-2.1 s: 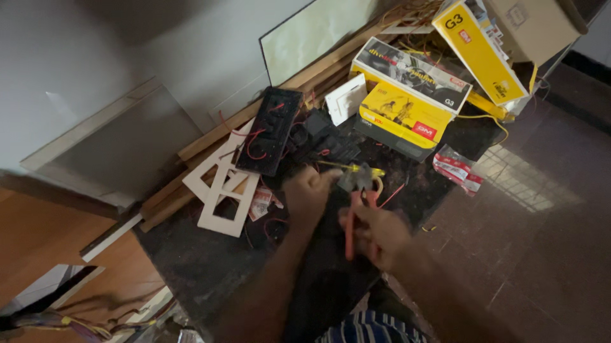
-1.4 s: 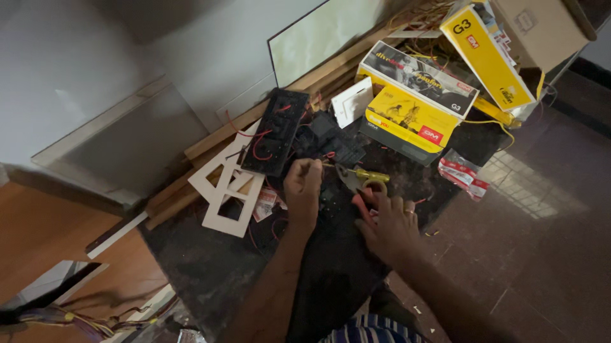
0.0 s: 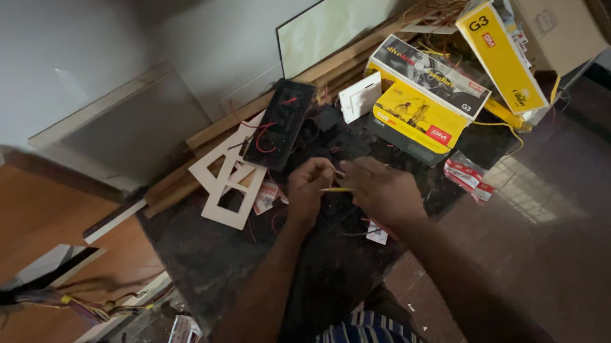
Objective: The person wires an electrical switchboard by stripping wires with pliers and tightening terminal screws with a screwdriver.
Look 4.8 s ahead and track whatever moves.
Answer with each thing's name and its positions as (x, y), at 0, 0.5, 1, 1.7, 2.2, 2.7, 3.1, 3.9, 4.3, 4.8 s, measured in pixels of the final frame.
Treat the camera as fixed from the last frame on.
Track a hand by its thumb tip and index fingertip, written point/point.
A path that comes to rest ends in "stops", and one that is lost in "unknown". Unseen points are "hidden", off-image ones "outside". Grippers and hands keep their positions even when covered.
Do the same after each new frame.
yellow screwdriver: (344, 190) (367, 171) (371, 171) (366, 185) (360, 178) (382, 176) (365, 179) (334, 189) (358, 185) (358, 194)
short red wire: (335, 171) (339, 179) (340, 178) (343, 177) (345, 175) (345, 178) (343, 173) (316, 198) hidden hidden
left hand: (330, 170)/(333, 171) (336, 176)/(338, 178) (336, 176)/(339, 176) (339, 177)/(341, 178) (340, 179)/(342, 178) (340, 178)/(342, 177) (339, 175)/(342, 174) (318, 189)/(317, 186) (320, 194)/(316, 195) (320, 192)/(315, 195)
right hand: (356, 197)/(341, 178) (350, 175)/(343, 190) (349, 180)/(344, 193) (351, 187)/(362, 181) (350, 178)/(360, 184) (352, 183)/(349, 182) (348, 178)/(350, 180) (324, 209)/(335, 202) (368, 199)/(364, 184) (348, 210)/(358, 194)

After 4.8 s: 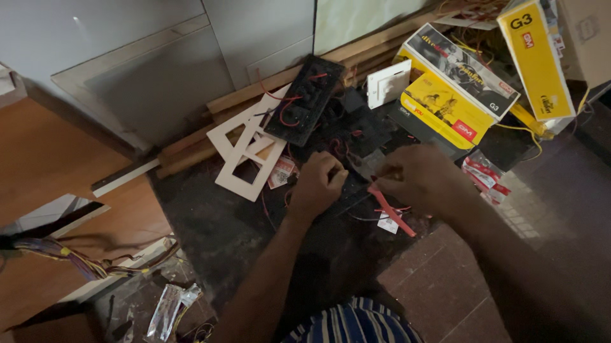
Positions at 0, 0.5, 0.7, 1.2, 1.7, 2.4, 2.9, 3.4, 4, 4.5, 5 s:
yellow screwdriver: (387, 176) (369, 170) (354, 177) hidden hidden hidden hidden hidden hidden hidden hidden
right hand: (374, 191)/(385, 177) (367, 185)/(370, 178) (363, 183)/(359, 180) (366, 187)/(362, 183) (355, 187)/(360, 181) (350, 192)/(339, 181) (353, 187)/(356, 181) (355, 183)/(357, 179) (357, 174)/(362, 170) (351, 185)/(359, 181) (362, 181)/(367, 176)

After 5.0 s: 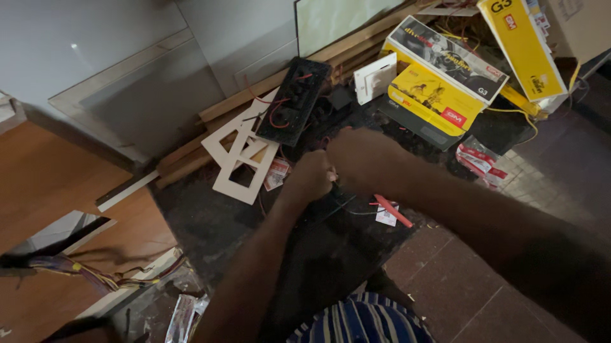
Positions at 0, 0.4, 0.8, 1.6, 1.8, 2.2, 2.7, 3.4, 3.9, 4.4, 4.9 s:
left hand: (333, 175)/(328, 174) (329, 175)/(328, 172) (332, 176)/(328, 172) (335, 181)/(332, 181) (334, 175)/(328, 179) (338, 178)/(329, 181) (333, 178)/(323, 172) (340, 183)/(330, 175) (348, 212)/(335, 164) (351, 211)/(337, 166) (351, 211)/(337, 170)
right hand: (350, 176)/(354, 171) (344, 181)/(343, 170) (332, 177)/(324, 171) (348, 177)/(349, 173) (347, 178)/(349, 173) (345, 173)/(345, 165) (342, 176)/(342, 173) (345, 177)/(343, 169) (345, 181)/(344, 168) (351, 179)/(345, 171) (353, 175)/(338, 178)

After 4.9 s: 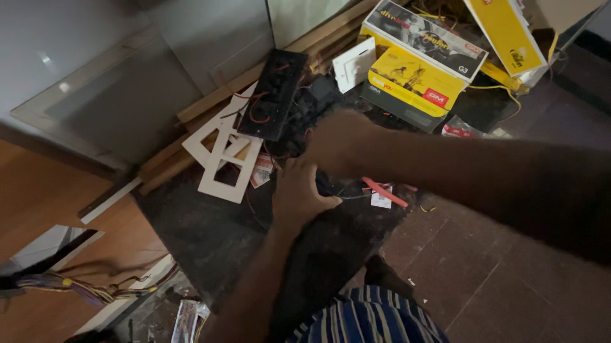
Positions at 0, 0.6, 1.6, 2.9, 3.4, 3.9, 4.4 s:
yellow screwdriver: hidden hidden hidden (360, 124) (388, 105) stops
short black wire: (358, 197) (358, 197) (358, 197) (346, 184) (275, 134) (339, 145) hidden
small white QR-code label: (381, 197) (381, 197) (381, 197) (381, 197) (369, 195) (357, 193) (357, 193)
left hand: (337, 201)/(319, 161) (333, 201)/(313, 155) (332, 200)/(313, 156) (339, 177)/(343, 193) (320, 156)/(327, 154) (334, 166)/(330, 159) (230, 214)/(240, 196)
right hand: (335, 165)/(320, 169) (334, 168)/(337, 160) (337, 169)/(336, 157) (368, 147)/(365, 142) (371, 191)/(359, 180) (394, 94)/(346, 95) (379, 152)/(353, 156)

